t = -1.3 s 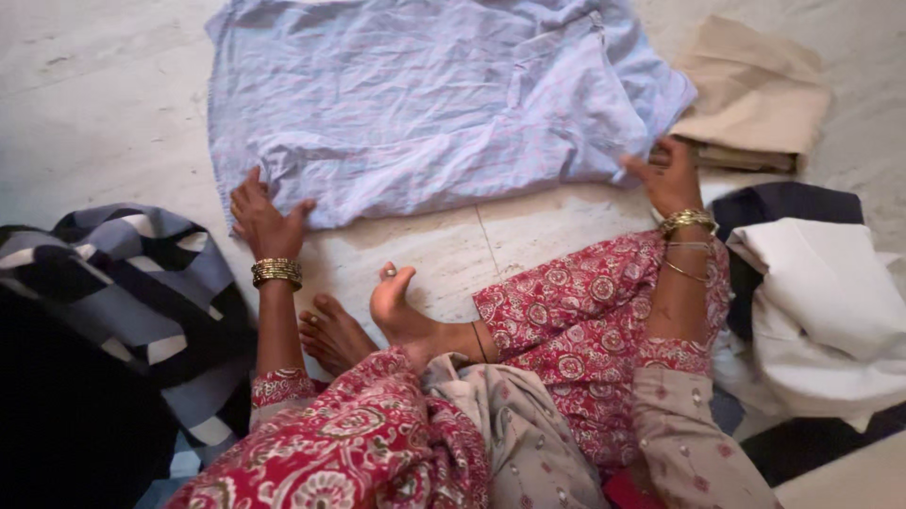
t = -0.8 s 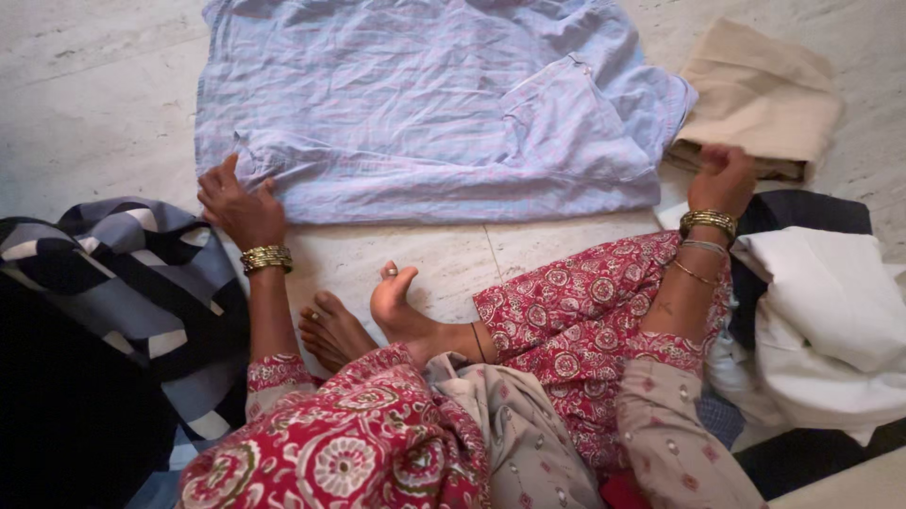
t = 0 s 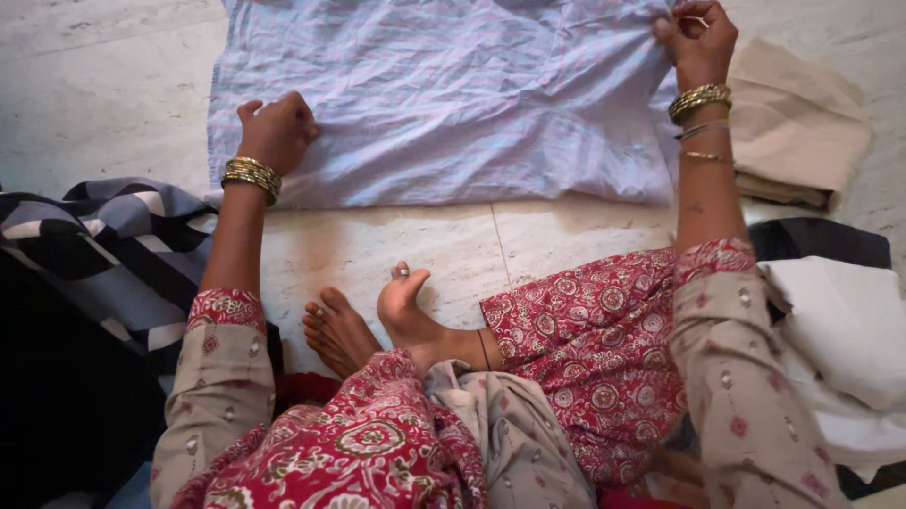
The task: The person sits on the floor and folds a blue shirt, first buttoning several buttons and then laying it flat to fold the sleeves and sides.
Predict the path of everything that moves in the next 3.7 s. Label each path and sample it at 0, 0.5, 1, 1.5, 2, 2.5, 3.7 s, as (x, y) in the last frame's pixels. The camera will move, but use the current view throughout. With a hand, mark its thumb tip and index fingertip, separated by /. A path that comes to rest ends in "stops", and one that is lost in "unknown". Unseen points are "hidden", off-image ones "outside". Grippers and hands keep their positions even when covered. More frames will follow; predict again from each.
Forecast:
light blue striped shirt: (446, 78) (453, 77) (443, 87) (442, 92) (447, 100) stops
left hand: (303, 136)/(309, 127) (302, 117)/(294, 110) (403, 187)/(381, 139) unknown
right hand: (659, 26)/(676, 15) (655, 130)/(632, 134) (579, 190)/(580, 166) (575, 181)/(576, 163) (593, 211)/(584, 200) (538, 179)/(553, 122) (563, 148)/(568, 120)

